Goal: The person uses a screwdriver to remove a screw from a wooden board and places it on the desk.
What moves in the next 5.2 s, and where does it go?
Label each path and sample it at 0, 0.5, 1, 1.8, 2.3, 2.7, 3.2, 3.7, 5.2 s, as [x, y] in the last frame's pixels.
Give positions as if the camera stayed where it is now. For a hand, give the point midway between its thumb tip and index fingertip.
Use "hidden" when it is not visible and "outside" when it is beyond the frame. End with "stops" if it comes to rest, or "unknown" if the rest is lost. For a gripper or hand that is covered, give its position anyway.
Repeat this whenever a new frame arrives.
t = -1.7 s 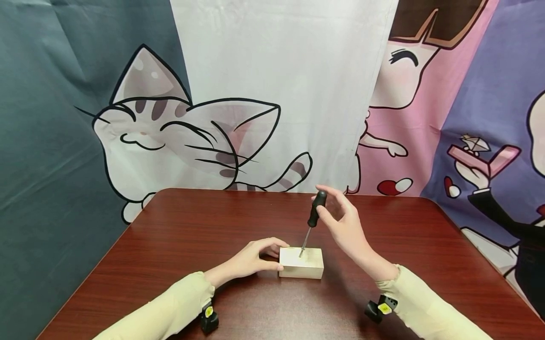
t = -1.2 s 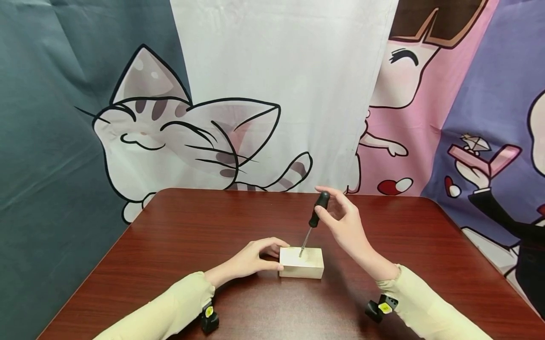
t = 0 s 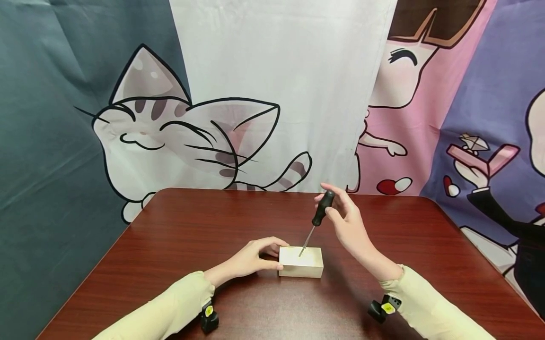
black-handled screwdriver: [318, 218] [319, 218] [316, 218] [315, 219] [316, 220] [318, 220] [317, 213] [328, 213] [370, 250]
right hand: [323, 197] [322, 198] [320, 198] [317, 199] [316, 201] [318, 203] [322, 200] [336, 207] [379, 249]

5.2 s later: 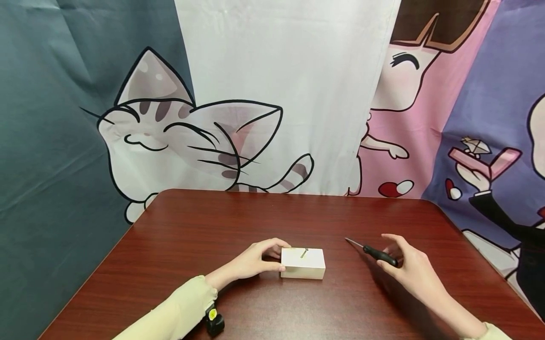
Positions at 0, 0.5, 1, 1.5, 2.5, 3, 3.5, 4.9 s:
black-handled screwdriver: [372, 252] [369, 260] [370, 264] stops
small metal screw: [304, 253] [304, 253] [304, 253] [305, 253] [303, 252] [290, 239] [271, 239] [224, 242]
left hand: [288, 261] [292, 251] [306, 249] [307, 255] [305, 252] [290, 243] [271, 242] [222, 244]
right hand: [381, 251] [377, 266] [375, 275] stops

